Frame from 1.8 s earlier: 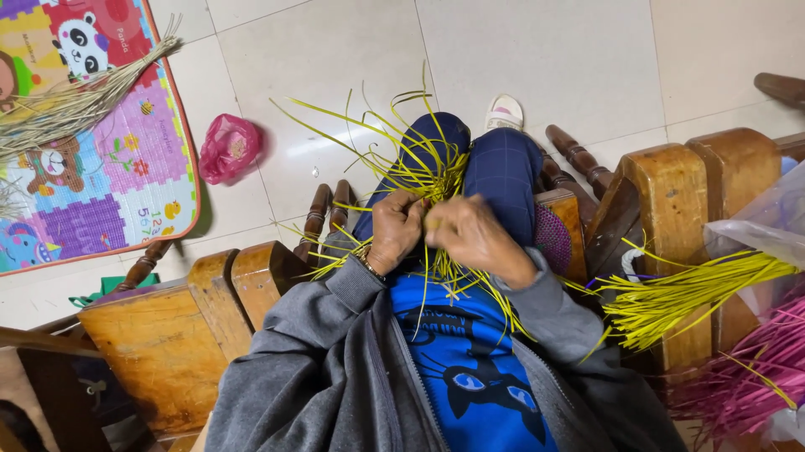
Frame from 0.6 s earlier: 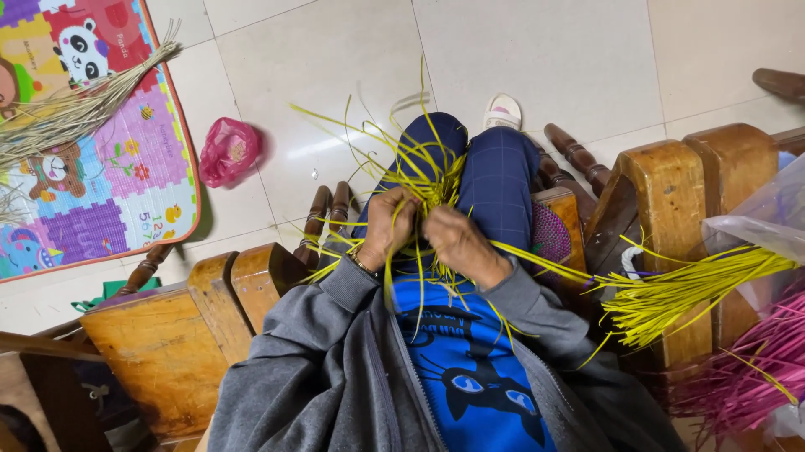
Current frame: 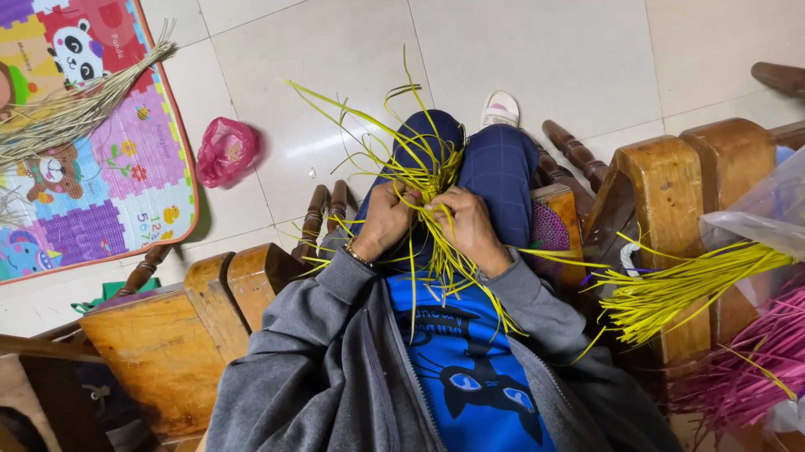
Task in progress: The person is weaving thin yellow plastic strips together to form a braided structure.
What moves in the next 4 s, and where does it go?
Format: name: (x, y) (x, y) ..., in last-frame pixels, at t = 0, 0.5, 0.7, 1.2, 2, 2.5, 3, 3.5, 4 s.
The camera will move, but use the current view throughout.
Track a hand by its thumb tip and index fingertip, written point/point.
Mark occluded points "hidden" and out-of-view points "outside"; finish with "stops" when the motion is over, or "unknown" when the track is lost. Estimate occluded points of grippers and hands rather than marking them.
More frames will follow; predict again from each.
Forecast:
left hand: (415, 192)/(419, 199) (425, 200)/(423, 198) (421, 197)/(420, 199) (420, 194)/(426, 196) (427, 198)/(429, 198) (425, 195)/(423, 198) (433, 194)/(433, 193) (442, 195)/(434, 195) (424, 193)/(421, 187)
right hand: (430, 207)/(431, 210) (427, 215)/(419, 220) (446, 212)/(433, 208) (432, 206)/(419, 206) (431, 191)/(423, 187) (440, 220)/(435, 229) (532, 174)/(592, 142) (458, 190)/(454, 187) (432, 191)/(430, 191)

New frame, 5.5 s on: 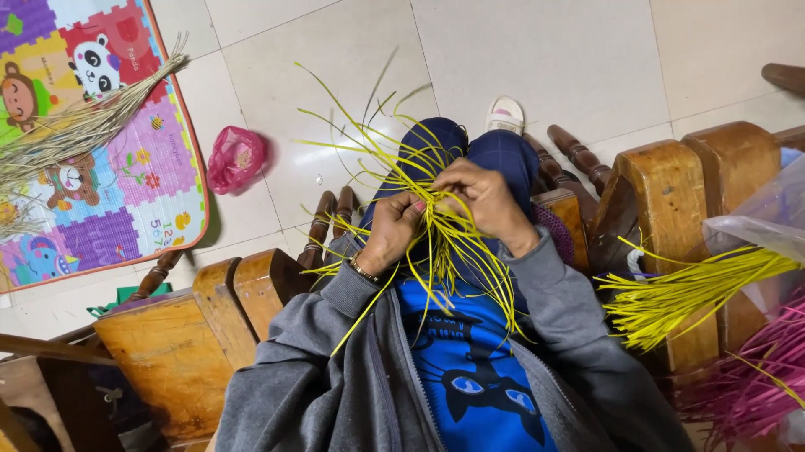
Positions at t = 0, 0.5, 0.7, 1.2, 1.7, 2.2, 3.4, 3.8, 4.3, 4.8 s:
left hand: (424, 202)/(425, 214) (423, 203)/(426, 208) (426, 204)/(430, 207) (421, 206)/(427, 211) (425, 205)/(432, 208) (429, 206)/(432, 204) (430, 199)/(430, 201) (430, 204)/(424, 207) (433, 194)/(434, 198) (438, 196)/(434, 192)
right hand: (437, 203)/(432, 188) (542, 186)/(555, 170) (462, 197)/(467, 179) (432, 200)/(422, 194) (438, 210)/(430, 212) (433, 199)/(427, 195) (441, 207)/(437, 209) (441, 192)/(437, 191) (431, 221)/(437, 229) (442, 198)/(436, 184)

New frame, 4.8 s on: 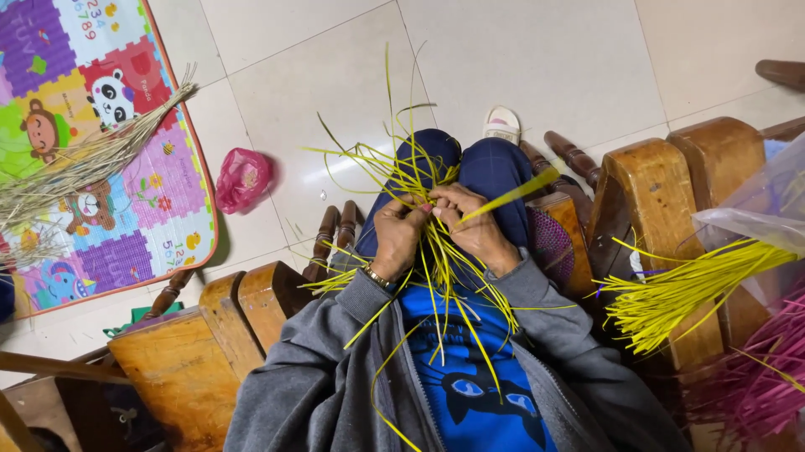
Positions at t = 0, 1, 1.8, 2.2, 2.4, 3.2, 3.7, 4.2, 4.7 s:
left hand: (432, 206)/(428, 202) (411, 202)/(414, 205) (416, 205)/(415, 210) (414, 206)/(420, 213) (417, 214)/(423, 212) (429, 211)/(427, 211) (421, 207)/(428, 206) stops
right hand: (435, 207)/(428, 193) (436, 205)/(428, 194) (419, 199)/(416, 199) (425, 201)/(426, 202) (430, 202)/(424, 205) (433, 189)/(419, 194) (427, 203)/(423, 205) (420, 187)/(418, 187) (429, 203)/(425, 204)

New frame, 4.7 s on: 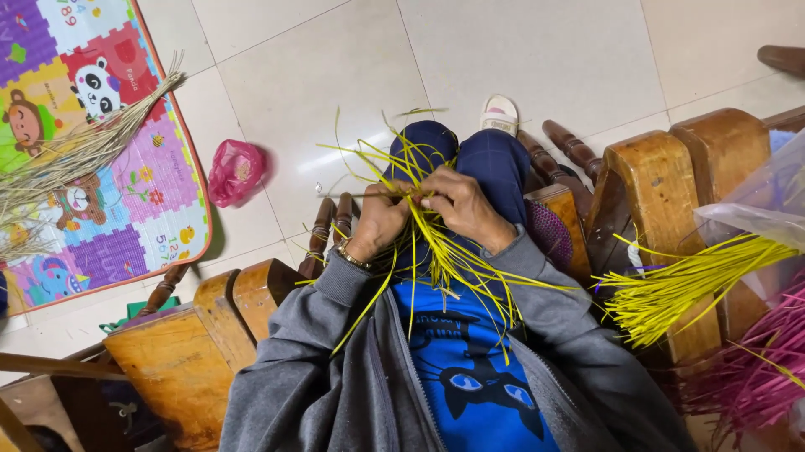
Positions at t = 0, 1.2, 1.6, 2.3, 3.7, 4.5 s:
left hand: (421, 195)/(423, 195) (421, 195)/(427, 188) (427, 202)/(427, 206) (424, 199)/(423, 212) (424, 203)/(423, 205) (411, 198)/(416, 201)
right hand: (426, 196)/(421, 197) (431, 185)/(424, 187) (430, 185)/(421, 189) (425, 217)/(424, 218) (450, 340)/(378, 286) (429, 181)/(429, 181)

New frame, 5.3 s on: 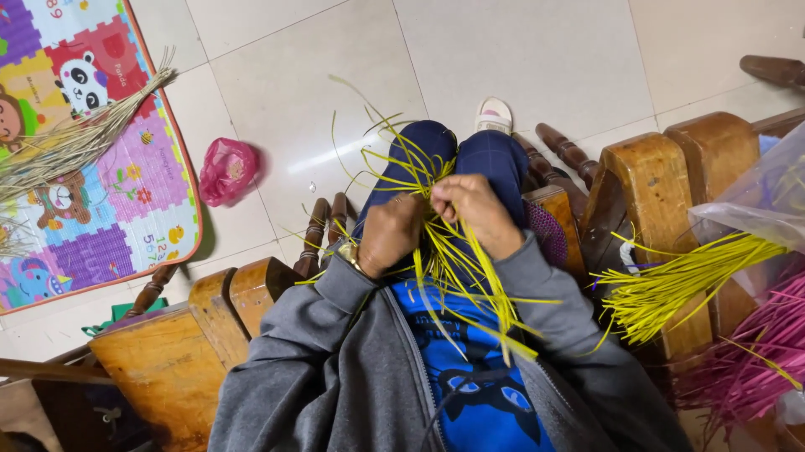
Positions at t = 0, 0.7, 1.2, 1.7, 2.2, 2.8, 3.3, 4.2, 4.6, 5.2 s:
yellow woven strip braid: (425, 195) (424, 194) (423, 198) (426, 194) (429, 195) (425, 195) (425, 198) (414, 222) (428, 218) (432, 209)
left hand: (421, 206)/(421, 207) (417, 199)/(423, 196) (422, 199)/(423, 203) (419, 198)/(421, 201) (417, 196)/(413, 202) (422, 194)/(421, 195) (418, 204)/(410, 210) (339, 142)/(335, 145) (427, 240)/(426, 235) (428, 237)/(424, 229)
right hand: (435, 187)/(432, 195) (425, 197)/(423, 197) (424, 175)/(421, 181) (430, 206)/(432, 211) (434, 213)/(433, 218) (430, 185)/(434, 196) (429, 215)/(428, 218) (402, 279)/(430, 265) (424, 295)/(431, 273) (588, 418)/(584, 400)

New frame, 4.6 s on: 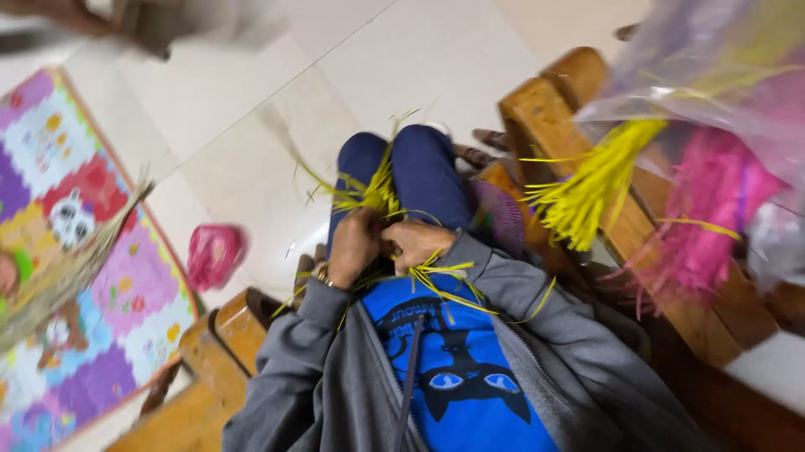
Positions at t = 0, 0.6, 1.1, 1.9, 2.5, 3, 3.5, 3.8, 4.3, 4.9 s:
single yellow plastic strip: hidden hidden hidden (599, 197) (436, 281) (382, 274) (314, 233) (341, 112) (462, 230) (434, 244)
left hand: (380, 222)/(379, 219) (383, 223)/(378, 218) (512, 222)/(518, 219) (551, 199)/(555, 198) (420, 265)/(430, 267) (336, 345)/(348, 353) (113, 349)/(112, 351) (312, 315)/(315, 304) (415, 288)/(431, 281) (311, 380)/(325, 371)
right hand: (392, 271)/(395, 253) (530, 287)/(520, 271) (697, 201)/(716, 192) (647, 199)/(656, 187) (456, 269)/(442, 258) (473, 182)/(460, 185) (544, 130)/(534, 125) (506, 173)/(512, 162) (435, 266)/(423, 272) (567, 110)/(560, 113)

